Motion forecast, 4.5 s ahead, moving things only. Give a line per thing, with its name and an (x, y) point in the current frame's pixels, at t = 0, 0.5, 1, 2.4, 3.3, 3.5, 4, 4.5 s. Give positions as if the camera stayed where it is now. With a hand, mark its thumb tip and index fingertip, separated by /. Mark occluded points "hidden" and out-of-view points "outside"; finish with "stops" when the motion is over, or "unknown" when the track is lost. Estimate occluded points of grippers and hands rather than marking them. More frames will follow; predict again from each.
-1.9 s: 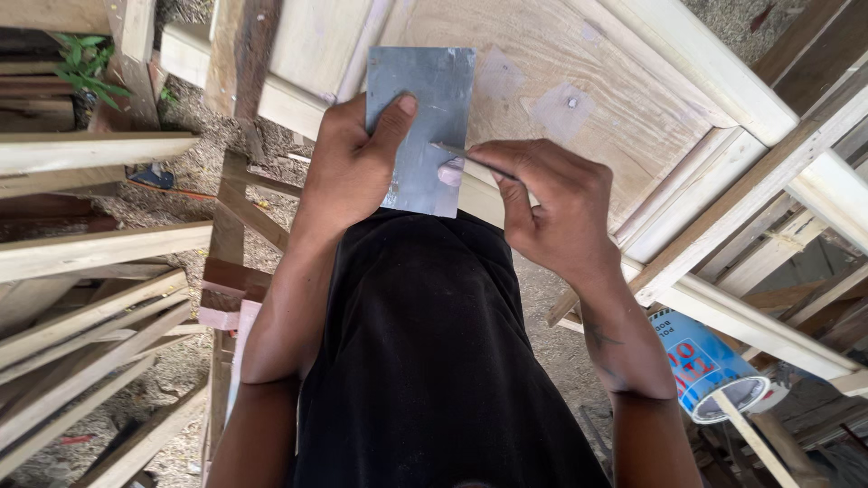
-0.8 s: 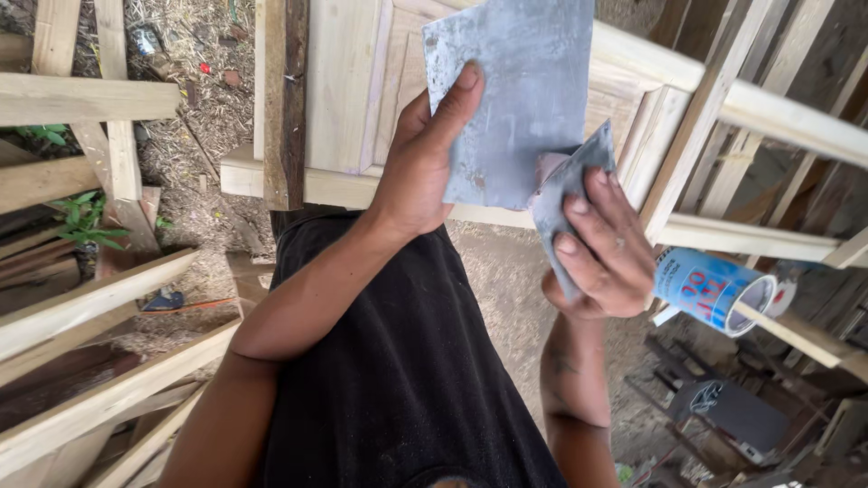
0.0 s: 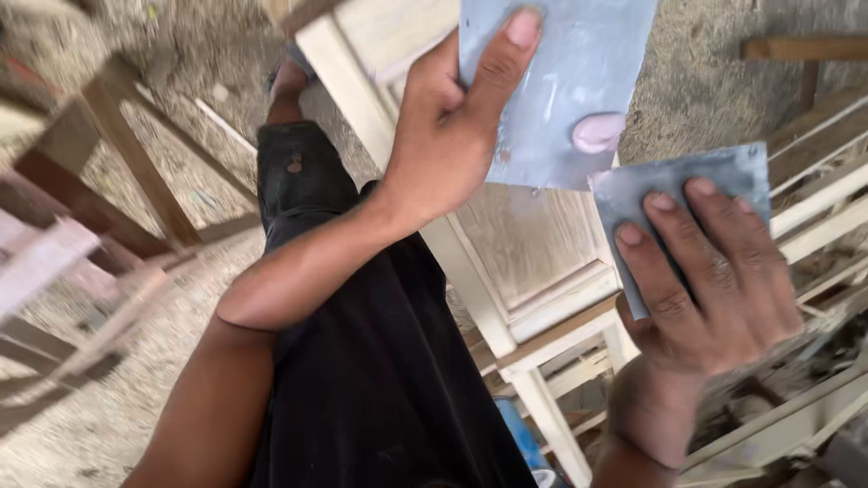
large metal scraper plate with pink filler: (553, 75) (472, 73) (461, 78) (236, 83) (215, 78) (219, 89) (231, 96) (224, 82)
small metal scraper blade: (685, 224) (676, 168) (677, 146) (494, 89) (497, 85) (472, 55) (468, 40) (476, 53)
left hand: (516, 43)/(537, 84) (423, 66)/(461, 95) (412, 66)/(454, 83) (185, 102)/(213, 71) (175, 107)/(202, 82) (177, 115)/(200, 90) (185, 110)/(212, 88) (178, 96)/(209, 77)
right hand: (633, 238)/(626, 227) (618, 200)/(601, 194) (615, 189)/(597, 186) (494, 90)/(492, 71) (494, 98)/(485, 66) (501, 75)/(467, 29) (468, 79)/(416, 41) (463, 90)/(422, 63)

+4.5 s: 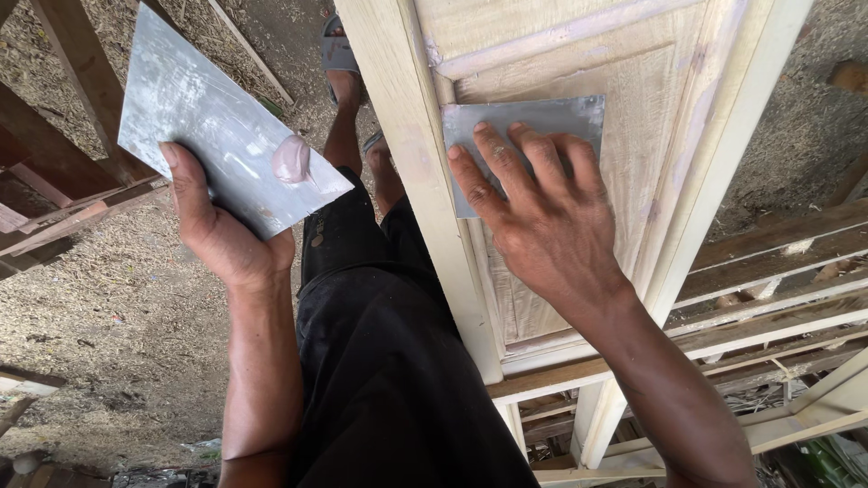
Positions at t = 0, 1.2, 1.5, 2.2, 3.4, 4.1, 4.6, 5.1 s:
large metal scraper plate with pink filler: (220, 130) (227, 115) (237, 120) (248, 115) (255, 107) (291, 60) (476, 157) (517, 215)
small metal scraper blade: (523, 155) (531, 207) (540, 130) (536, 133) (498, 241) (525, 262) (575, 315) (547, 338)
left hand: (163, 157)/(199, 116) (163, 141)/(202, 99) (174, 146)/(219, 108) (187, 135)/(226, 96) (207, 136)/(232, 76) (245, 64)/(287, 62) (440, 169)/(448, 156) (494, 227)/(463, 256)
right hand: (501, 186)/(461, 154) (511, 235)/(483, 213) (542, 131)/(550, 104) (526, 114)/(542, 97) (507, 272)/(513, 228) (539, 283)/(526, 262) (542, 321)/(552, 307) (514, 352)/(511, 328)

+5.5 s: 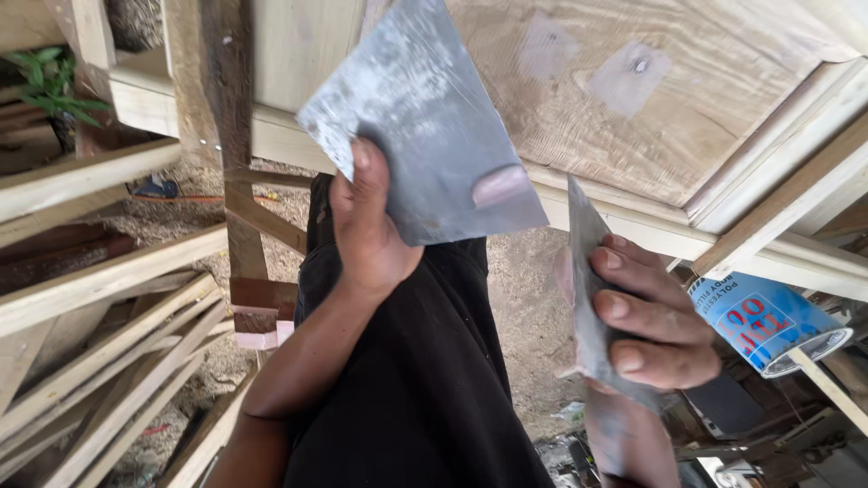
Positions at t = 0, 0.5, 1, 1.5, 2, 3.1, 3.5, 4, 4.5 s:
large metal scraper plate with pink filler: (423, 133) (478, 179) (554, 234) (574, 256) (577, 190) (276, 131) (278, 125) (266, 129) (249, 133)
small metal scraper blade: (594, 296) (578, 319) (639, 389) (745, 425) (705, 364) (538, 196) (544, 212) (560, 203) (539, 183)
left hand: (358, 152)/(397, 136) (399, 217)/(453, 190) (463, 245)/(516, 247) (490, 245)/(571, 233) (508, 218)/(505, 253) (212, 180)/(207, 115) (281, 199)/(190, 115) (233, 187)/(196, 137) (192, 182)/(184, 127)
right hand: (590, 355)/(622, 335) (522, 330)/(537, 372) (571, 390)/(561, 425) (666, 413)/(671, 442) (640, 371)/(624, 374) (570, 203)/(537, 190) (549, 234)/(519, 210) (562, 197)/(538, 192) (536, 183)/(517, 171)

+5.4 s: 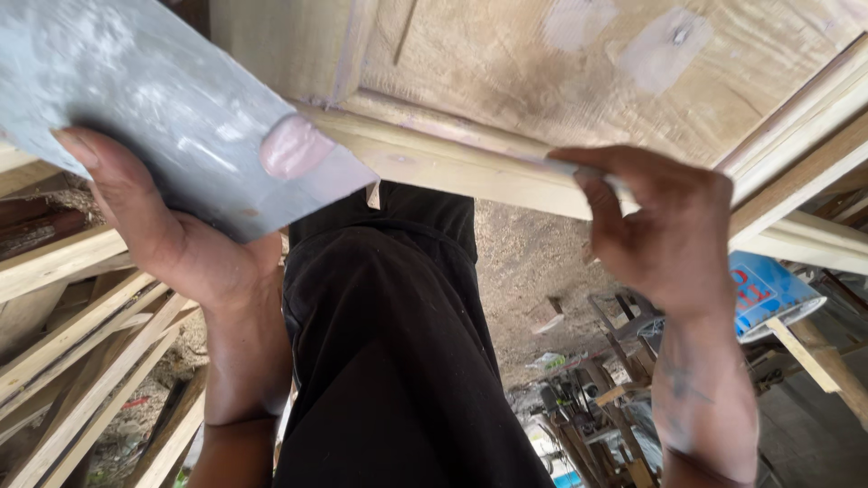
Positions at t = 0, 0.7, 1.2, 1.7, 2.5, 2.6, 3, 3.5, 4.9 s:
large metal scraper plate with pink filler: (163, 108) (186, 103) (180, 114) (188, 119) (493, 129) (510, 130) (287, 62) (240, 98) (253, 95)
small metal scraper blade: (580, 171) (571, 177) (468, 174) (597, 184) (633, 258) (633, 255) (608, 211) (555, 187) (566, 207)
left hand: (92, 170)/(106, 96) (144, 174)/(125, 104) (113, 170)/(158, 106) (122, 163)/(153, 90) (446, 166)/(470, 166) (466, 169)/(481, 180) (176, 101)/(208, 14) (170, 129)/(202, 64) (187, 139)/(211, 58)
right hand: (580, 173)/(558, 162) (575, 174)/(550, 173) (513, 185)/(473, 159) (588, 175)/(564, 166) (592, 275)/(568, 275) (584, 271)/(569, 270) (612, 200)/(588, 202) (577, 191)/(544, 175) (603, 225)/(570, 207)

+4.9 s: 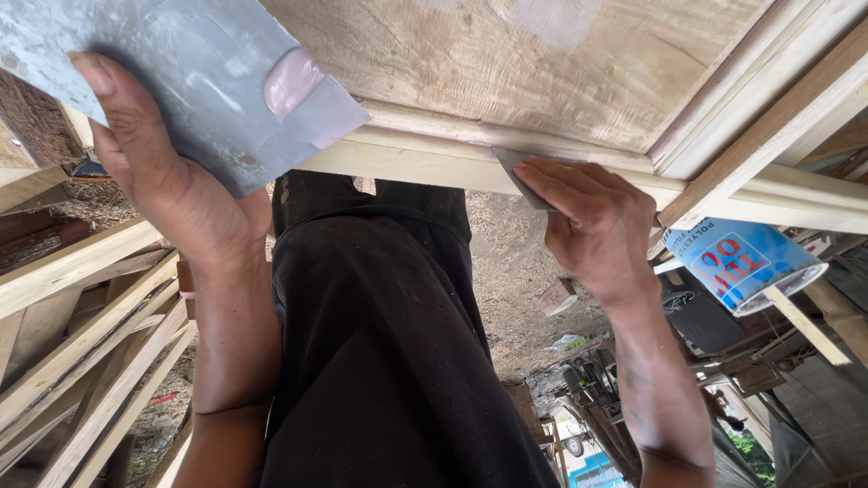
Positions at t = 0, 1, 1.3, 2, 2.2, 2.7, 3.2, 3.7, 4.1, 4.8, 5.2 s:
large metal scraper plate with pink filler: (183, 70) (201, 70) (199, 64) (202, 70) (201, 74) (144, 101) (107, 118) (100, 120) (107, 112) (163, 93) (281, 137)
small metal scraper blade: (526, 179) (550, 204) (568, 193) (570, 187) (529, 162) (464, 97) (442, 113) (458, 131) (480, 152) (520, 179) (498, 263)
left hand: (110, 110)/(143, 38) (125, 105)/(151, 29) (121, 104)/(144, 21) (131, 98)/(176, 46) (135, 106)/(174, 45) (61, 130)/(98, 75) (20, 163)/(54, 101) (20, 168)/(39, 96) (21, 167)/(46, 99) (47, 129)/(101, 54) (166, 185)/(244, 91)
right hand: (565, 196)/(527, 178) (600, 214)/(554, 205) (605, 201)/(566, 184) (610, 207)/(571, 183) (545, 165)/(503, 164) (454, 134)/(417, 131) (475, 139)/(412, 132) (499, 152)/(442, 143) (522, 157)/(470, 155) (497, 183)/(494, 166) (515, 273)/(508, 296)

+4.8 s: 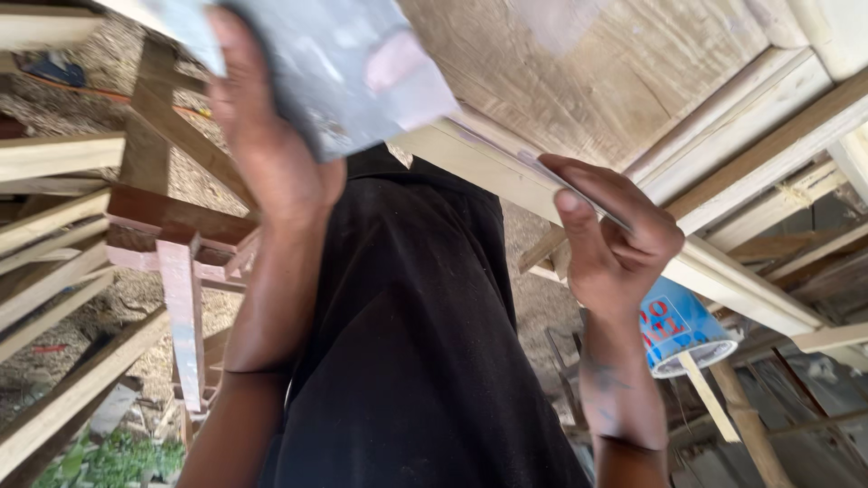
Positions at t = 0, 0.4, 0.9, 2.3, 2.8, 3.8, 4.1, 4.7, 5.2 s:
large metal scraper plate with pink filler: (312, 54) (423, 111) (281, 98) (227, 86) (233, 82) (431, 118) (525, 148) (387, 70) (340, 81)
small metal scraper blade: (586, 198) (575, 255) (558, 174) (593, 172) (553, 195) (616, 279) (626, 270) (607, 218) (551, 202)
left hand: (223, 57)/(270, 10) (332, 124)/(399, 68) (160, 112)/(226, 15) (132, 118)/(158, 32) (141, 117)/(171, 31) (382, 124)/(402, 156) (491, 165)/(503, 176) (310, 39)/(352, 29) (271, 71)/(313, 51)
right hand: (562, 198)/(569, 181) (580, 269)/(583, 281) (558, 182)/(545, 161) (587, 168)/(576, 151) (560, 199)/(537, 190) (580, 297)/(588, 283) (575, 281)/(572, 275) (605, 215)/(591, 203) (580, 220)/(555, 196)

